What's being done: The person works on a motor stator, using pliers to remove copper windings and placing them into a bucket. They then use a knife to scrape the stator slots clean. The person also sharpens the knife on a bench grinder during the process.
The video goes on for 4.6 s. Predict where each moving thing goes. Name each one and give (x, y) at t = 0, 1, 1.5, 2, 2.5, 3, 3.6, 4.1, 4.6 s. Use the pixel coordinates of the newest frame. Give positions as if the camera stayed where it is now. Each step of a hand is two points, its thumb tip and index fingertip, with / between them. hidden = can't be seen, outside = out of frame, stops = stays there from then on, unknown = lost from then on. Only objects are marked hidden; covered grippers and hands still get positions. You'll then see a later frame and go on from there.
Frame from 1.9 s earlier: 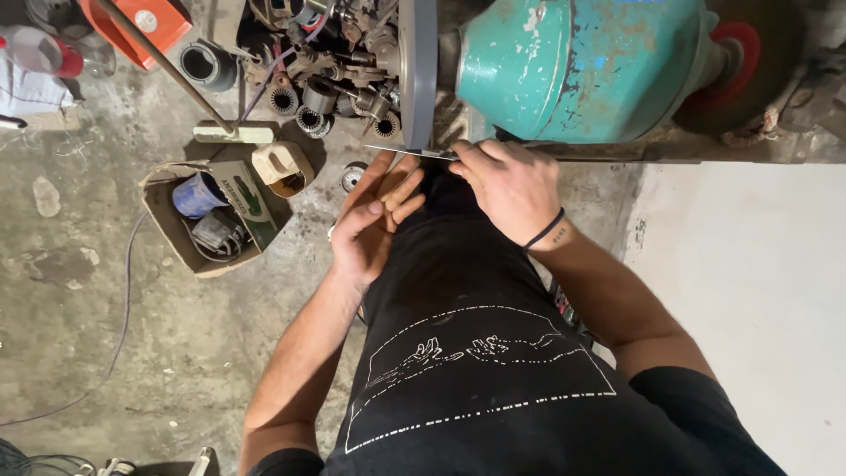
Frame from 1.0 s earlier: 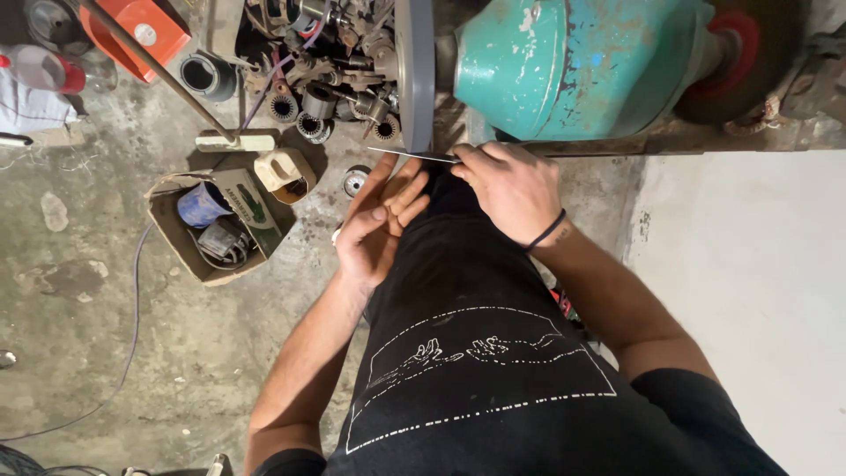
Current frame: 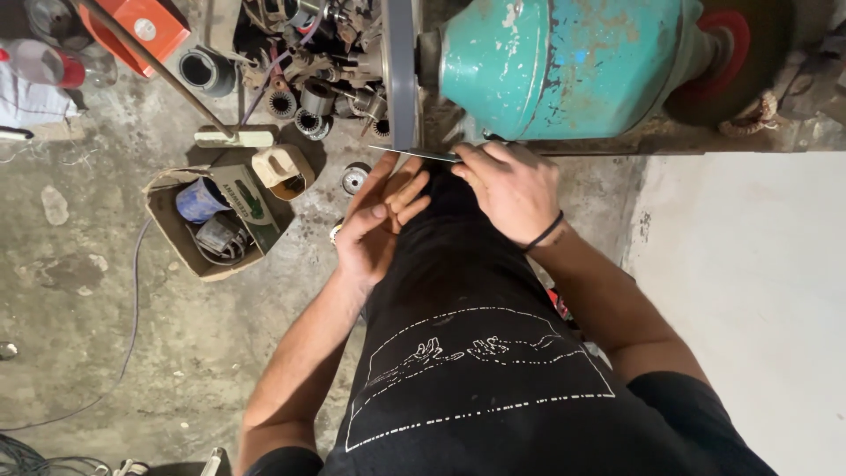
small knife with dark handle: (447, 159) (429, 158) (492, 179) (533, 269) (625, 257) (724, 258) (747, 221) (811, 166) (840, 125)
left hand: (382, 212)/(396, 153) (377, 210)/(380, 149) (424, 219)/(439, 162) (462, 272)/(483, 242) (525, 233)/(527, 230) (535, 129)/(506, 125) (742, 195)/(753, 166) (777, 133)/(800, 72) (775, 139)/(808, 91)
right hand: (456, 171)/(459, 148) (440, 169)/(443, 147) (499, 191)/(505, 172) (536, 280)/(549, 264) (628, 271)/(631, 257) (732, 272)/(730, 260) (748, 237)/(743, 224) (812, 183)/(818, 160) (838, 146)/(845, 114)

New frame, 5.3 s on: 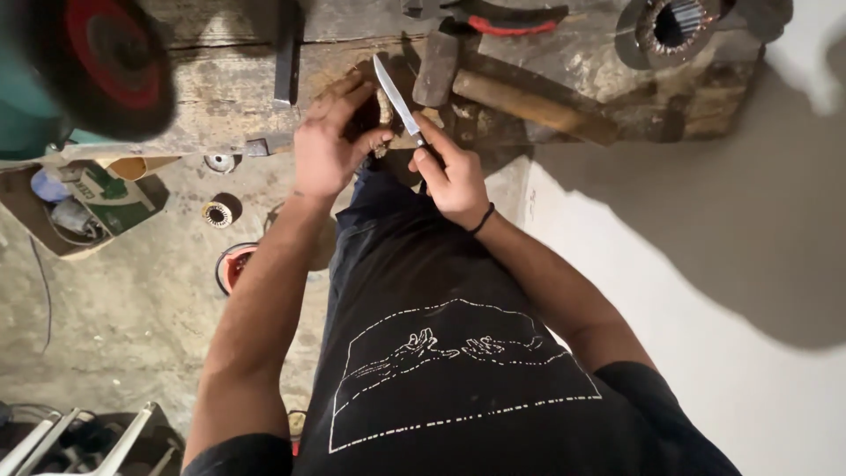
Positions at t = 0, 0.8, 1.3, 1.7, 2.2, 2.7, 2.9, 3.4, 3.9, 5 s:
small knife with dark handle: (414, 130) (401, 121) (394, 110) (399, 107) (404, 116) (412, 130) (406, 123) (411, 143) (404, 142) (396, 142)
left hand: (393, 136)/(366, 85) (389, 135)/(365, 89) (390, 131)/(366, 88) (393, 125)/(367, 82) (395, 126)/(370, 83) (396, 126)/(371, 84) (397, 127)/(372, 86) (397, 125)/(371, 89) (380, 146)/(369, 82) (379, 137)/(344, 89)
right hand: (420, 153)/(418, 112) (409, 147)/(409, 105) (403, 134)/(401, 93) (408, 132)/(403, 91) (411, 136)/(406, 96) (413, 150)/(415, 113) (409, 148)/(413, 112) (411, 169)/(419, 133) (405, 171)/(413, 138) (392, 172)/(410, 137)

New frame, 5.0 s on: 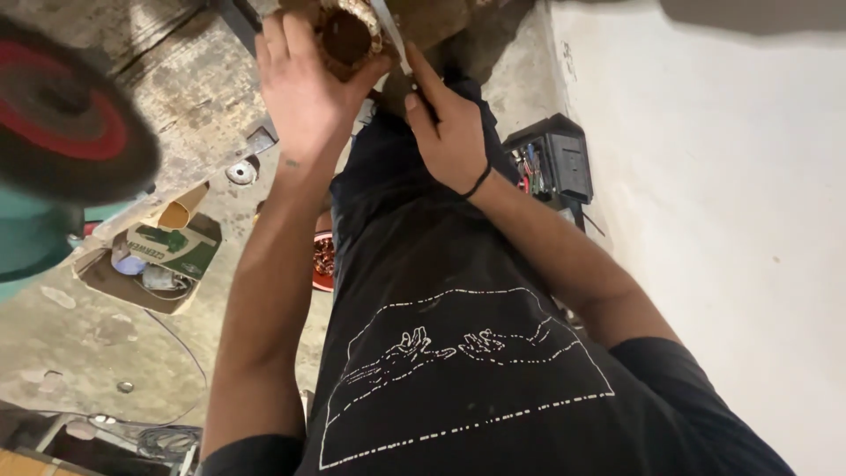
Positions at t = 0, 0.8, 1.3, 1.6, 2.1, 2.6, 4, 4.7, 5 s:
small knife with dark handle: (402, 57) (407, 70) (397, 63) (399, 72) (393, 50) (406, 71) (414, 35) (399, 28) (400, 34)
left hand: (380, 62)/(313, 22) (377, 67)/outside (380, 65)/outside (381, 65)/outside (381, 67)/outside (382, 70)/outside (396, 50)/outside stops
right hand: (413, 98)/(416, 41) (415, 110)/(416, 55) (404, 93)/(403, 34) (407, 105)/(406, 46) (405, 100)/(408, 43) (417, 123)/(421, 71) (443, 73)/(418, 20) (436, 74)/(398, 18) (435, 83)/(397, 27)

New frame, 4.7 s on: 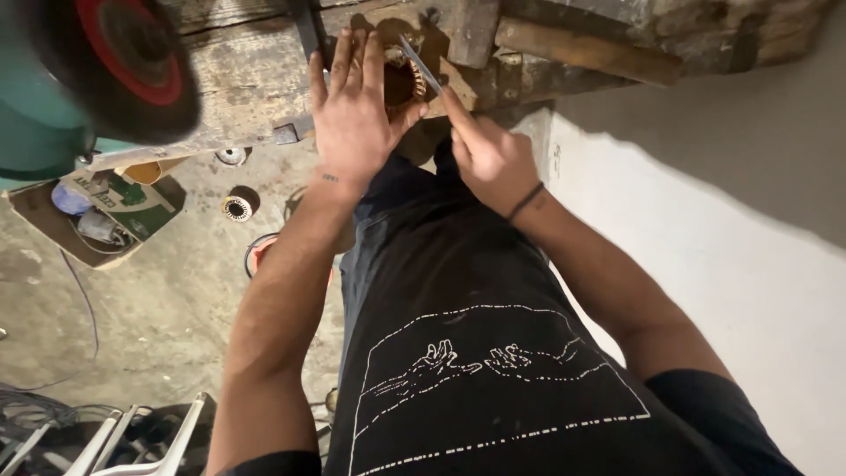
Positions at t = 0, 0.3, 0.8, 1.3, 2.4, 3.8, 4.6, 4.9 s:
small knife with dark handle: (440, 91) (440, 96) (444, 108) (438, 100) (449, 110) (433, 83) (444, 94) (453, 105)
left hand: (426, 105)/(368, 33) (428, 104)/(367, 33) (431, 106)/(370, 34) (435, 110)/(372, 37) (430, 124)/(377, 49) (410, 136)/(360, 69) (426, 122)/(385, 51) (425, 122)/(385, 53)
right hand: (456, 136)/(443, 85) (453, 142)/(441, 91) (454, 153)/(446, 105) (443, 150)/(446, 101) (453, 148)/(454, 95) (446, 123)/(438, 74) (458, 136)/(449, 88) (462, 143)/(458, 98)

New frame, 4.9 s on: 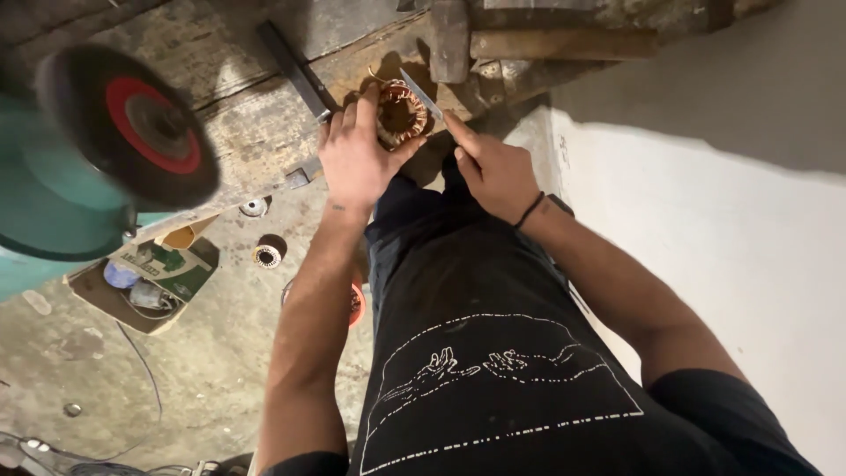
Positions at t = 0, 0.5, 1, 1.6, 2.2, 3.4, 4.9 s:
small knife with dark handle: (442, 118) (443, 114) (446, 117) (442, 113) (443, 115) (428, 99) (435, 122)
right hand: (457, 152)/(445, 110) (460, 151)/(447, 108) (466, 154)/(449, 113) (459, 145)/(442, 103) (458, 145)/(442, 104) (445, 141)/(436, 100) (440, 150)/(434, 109)

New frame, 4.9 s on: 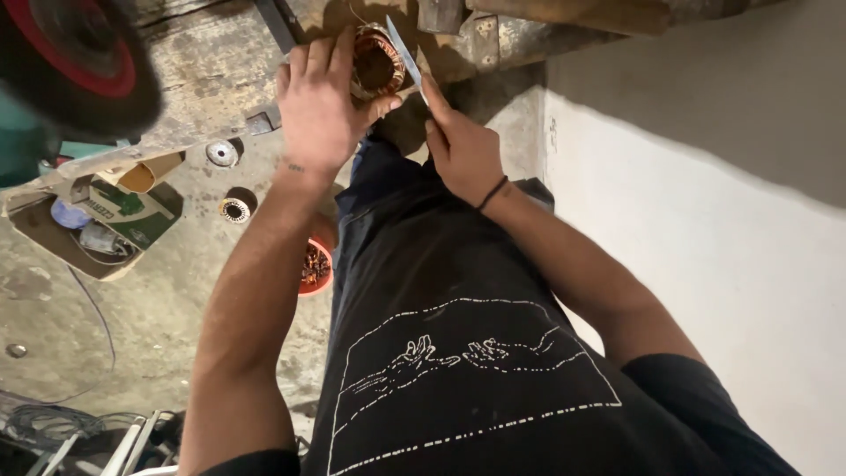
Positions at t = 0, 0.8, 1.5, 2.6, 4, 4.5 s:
small knife with dark handle: (420, 83) (404, 67) (407, 63) (421, 84) (409, 92) (408, 94)
left hand: (404, 106)/(343, 25) (403, 102)/(342, 32) (382, 116)/(343, 18) (383, 110)/(348, 12) (397, 107)/(338, 44) (398, 110)/(337, 32)

